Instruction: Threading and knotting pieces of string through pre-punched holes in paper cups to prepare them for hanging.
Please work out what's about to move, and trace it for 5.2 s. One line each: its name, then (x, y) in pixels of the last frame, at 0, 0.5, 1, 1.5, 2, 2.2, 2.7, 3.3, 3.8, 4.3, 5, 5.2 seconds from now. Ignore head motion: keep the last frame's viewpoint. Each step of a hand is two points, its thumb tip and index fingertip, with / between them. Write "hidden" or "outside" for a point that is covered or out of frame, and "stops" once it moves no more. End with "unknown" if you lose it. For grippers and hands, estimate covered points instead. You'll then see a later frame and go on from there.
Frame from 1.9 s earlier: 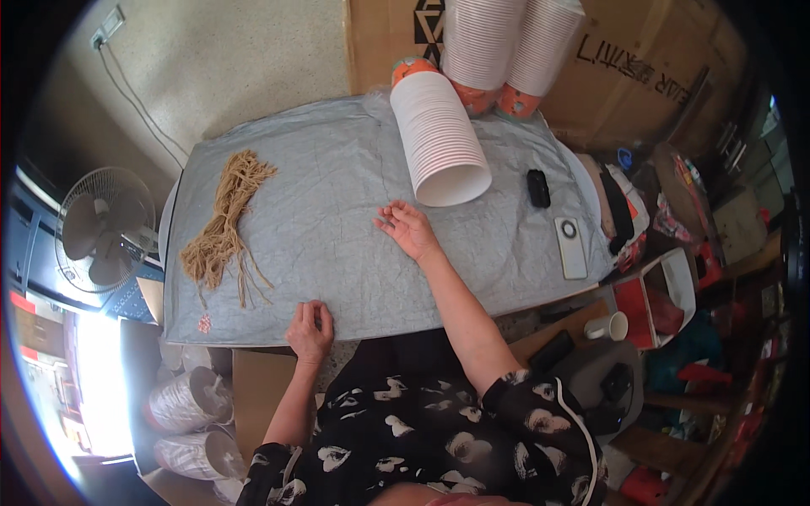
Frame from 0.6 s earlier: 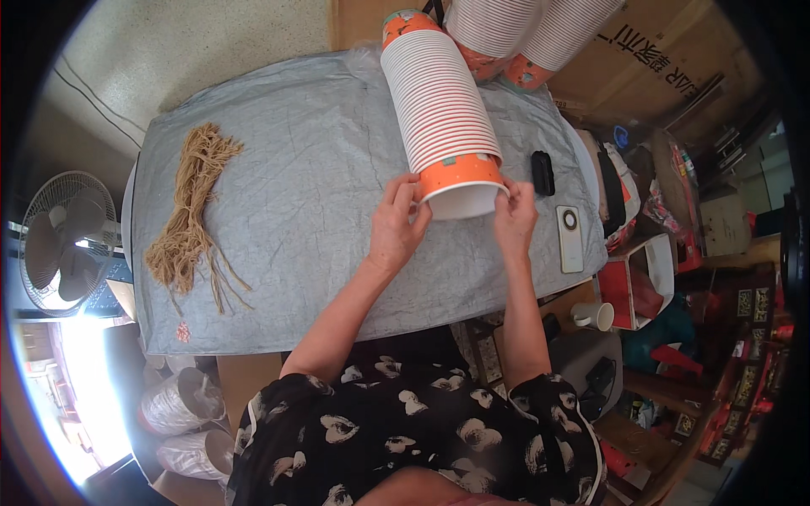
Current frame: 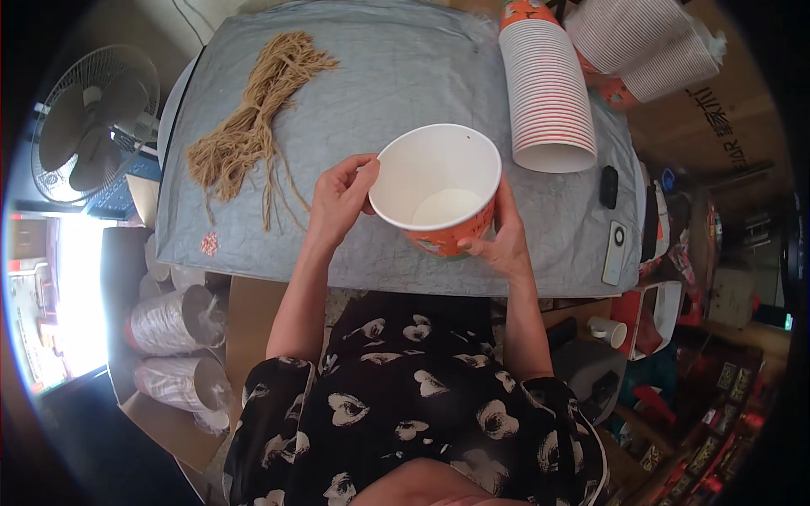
orange Halloween paper cup: (438, 190) (427, 186) (419, 207) (429, 220) (407, 219) (401, 222) (400, 224) (401, 229) (409, 225) (433, 167) (425, 159) (425, 159)
left hand: (373, 161)/(382, 162) (367, 165)/(372, 150) (374, 178)/(388, 174) (401, 170)/(413, 163) (384, 186)/(392, 172) (385, 183)/(391, 174) (382, 181)/(386, 177) (384, 180)/(386, 180) (365, 168)/(380, 171) (264, 191)/(273, 186) (201, 229)/(193, 224) (271, 226)/(268, 221)
right hand: (455, 249)/(491, 163) (428, 234)/(486, 164) (431, 244)/(464, 196) (436, 276)/(468, 217) (403, 276)/(438, 224) (391, 281)/(425, 229) (390, 283)/(423, 235) (394, 287)/(430, 254) (405, 278)/(445, 257) (425, 219)/(458, 212) (459, 227)/(467, 207) (454, 226)/(452, 219)

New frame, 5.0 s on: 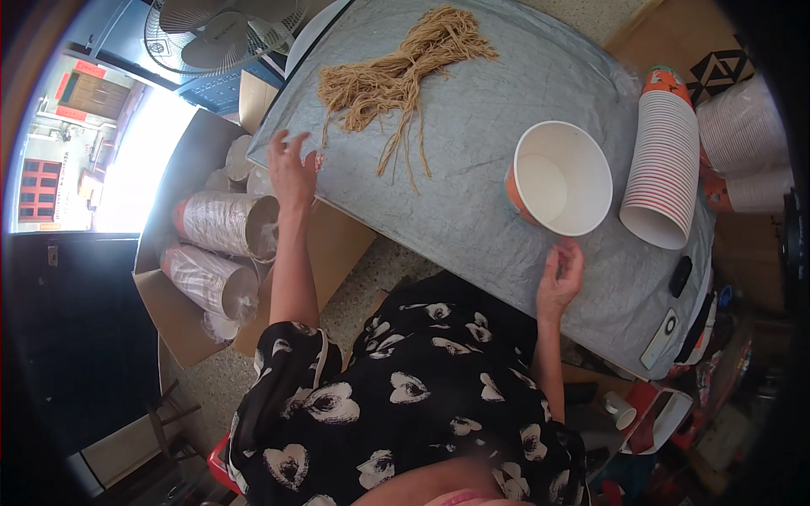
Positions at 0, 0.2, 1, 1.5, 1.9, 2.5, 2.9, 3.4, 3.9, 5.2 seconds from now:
orange Halloween paper cup: (558, 178) (558, 178) (558, 178) (558, 178) (558, 178) (558, 178) (553, 206) (555, 214) (563, 205) (571, 178)
piece of jute string: (390, 149) (390, 148) (473, 257) (546, 264) (544, 265) (659, 264) (550, 250) (538, 260) (539, 250) (563, 246)
left hand: (311, 145)/(305, 138) (385, 173)/(383, 167) (474, 284)/(471, 282) (535, 248)/(540, 254) (539, 263)/(539, 264) (520, 216)/(533, 195) (504, 253)/(520, 246) (503, 261)/(520, 253) (520, 251)/(536, 247) (552, 230)/(574, 217)
right hand: (552, 252)/(566, 237) (547, 250)/(548, 242) (482, 261)/(474, 247) (557, 270)/(557, 272) (553, 272)/(555, 273) (686, 268)/(687, 262) (566, 247)/(563, 252) (551, 257)/(551, 265) (551, 251)/(550, 253) (579, 272)/(581, 270)

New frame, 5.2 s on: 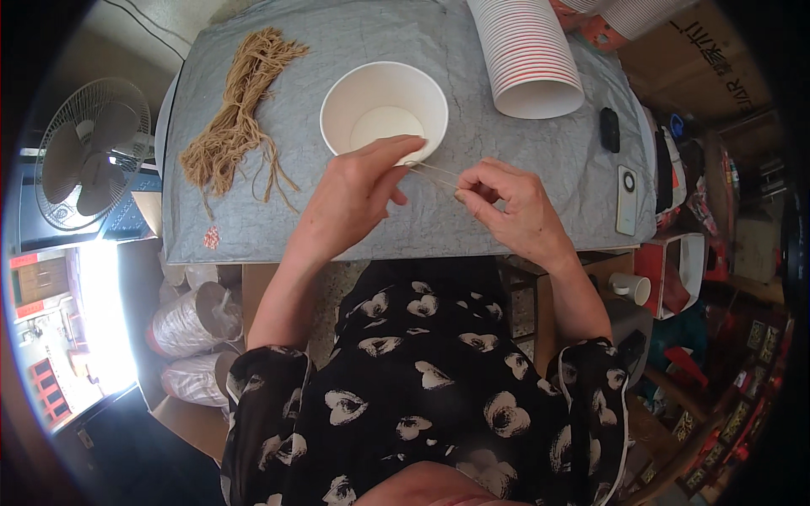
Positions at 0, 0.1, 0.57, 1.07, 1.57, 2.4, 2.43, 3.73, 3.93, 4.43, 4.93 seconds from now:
piece of jute string: (439, 177) (449, 179) (465, 164) (451, 172) (451, 164) (440, 172) (440, 172) (434, 172) (435, 171) (443, 176) (445, 183)
left hand: (406, 172)/(423, 145) (441, 163)/(454, 155) (451, 164)/(454, 178) (431, 168)/(443, 172) (431, 169)/(443, 168) (427, 177)/(427, 160) (426, 177)/(427, 160) (427, 174)/(430, 167) (427, 174)/(430, 167) (435, 179)/(435, 174) (434, 181)/(437, 178)
right hand: (465, 193)/(467, 190) (466, 190)/(468, 185) (477, 166)/(472, 166) (468, 170)/(465, 171) (465, 163)/(464, 162) (443, 161)/(439, 166) (442, 161)/(439, 166) (444, 181)/(443, 171) (444, 181)/(445, 172) (449, 175)/(445, 178) (453, 168)/(443, 172)

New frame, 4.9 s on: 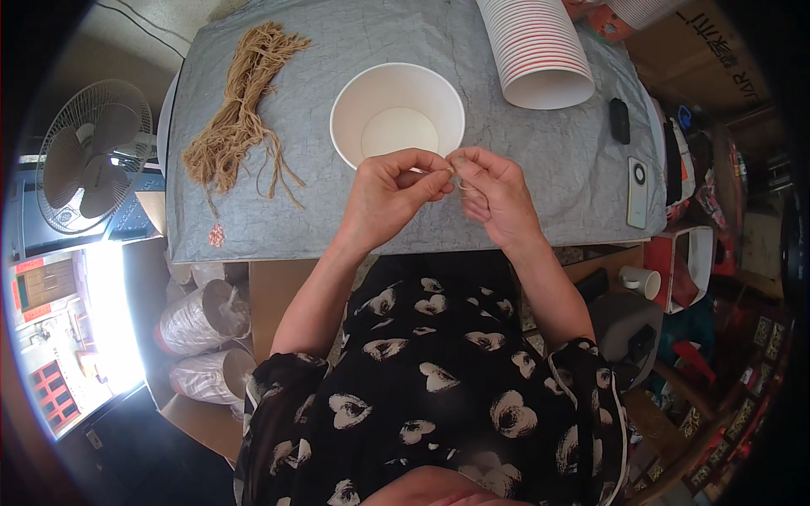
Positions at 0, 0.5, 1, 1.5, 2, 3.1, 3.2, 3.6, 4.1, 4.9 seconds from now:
right hand: (462, 160)/(452, 164) (455, 174)/(449, 171) (458, 172)/(452, 176) (458, 171)/(447, 167) (460, 174)/(454, 176) (460, 176)/(455, 181) (461, 175)/(454, 181) (461, 165)/(449, 173) (461, 170)/(451, 176) (461, 172)/(454, 178)

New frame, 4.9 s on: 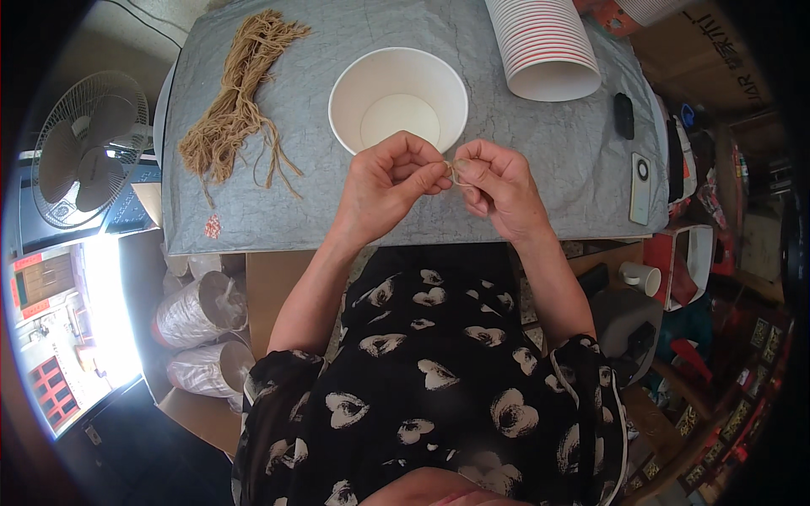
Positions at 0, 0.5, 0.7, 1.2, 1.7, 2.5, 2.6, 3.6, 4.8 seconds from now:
right hand: (464, 162)/(457, 168) (459, 175)/(453, 168) (461, 173)/(456, 171) (463, 174)/(460, 173) (464, 178)/(456, 163) (456, 178)/(454, 170) (460, 175)/(459, 167) (469, 174)/(459, 158) (463, 166)/(457, 170)

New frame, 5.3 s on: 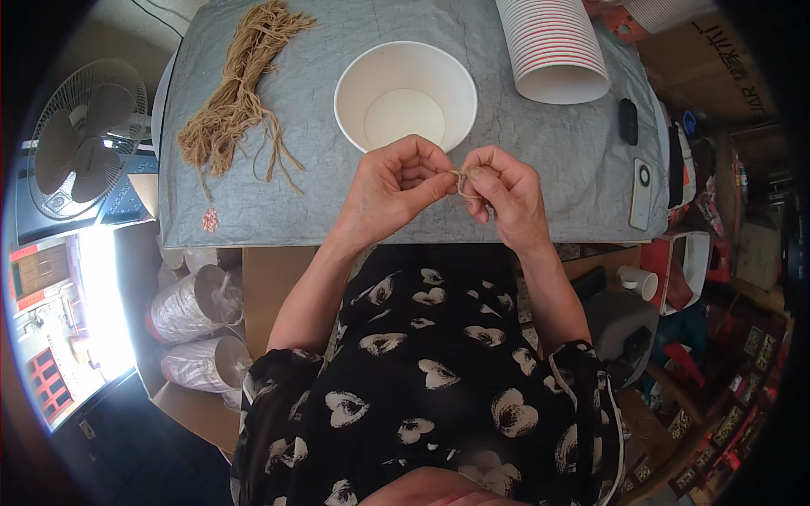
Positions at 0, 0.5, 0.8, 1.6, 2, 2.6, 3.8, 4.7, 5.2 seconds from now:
piece of jute string: (461, 181) (463, 176) (463, 174) (470, 169) (477, 162) (490, 172) (511, 126) (500, 163) (472, 114)
left hand: (449, 181)/(445, 169) (453, 180)/(449, 171) (450, 180)/(446, 166) (450, 178)/(452, 156) (466, 177)/(467, 156) (470, 177)/(469, 167) (513, 188)/(503, 151) (413, 181)/(412, 178) (427, 189)/(426, 185)
right hand: (474, 168)/(466, 174) (471, 170)/(467, 172) (477, 163)/(468, 166) (483, 162)/(476, 167) (490, 157)/(482, 163) (500, 177)/(499, 178) (560, 155)/(546, 152) (540, 146)/(537, 133) (455, 193)/(442, 192)

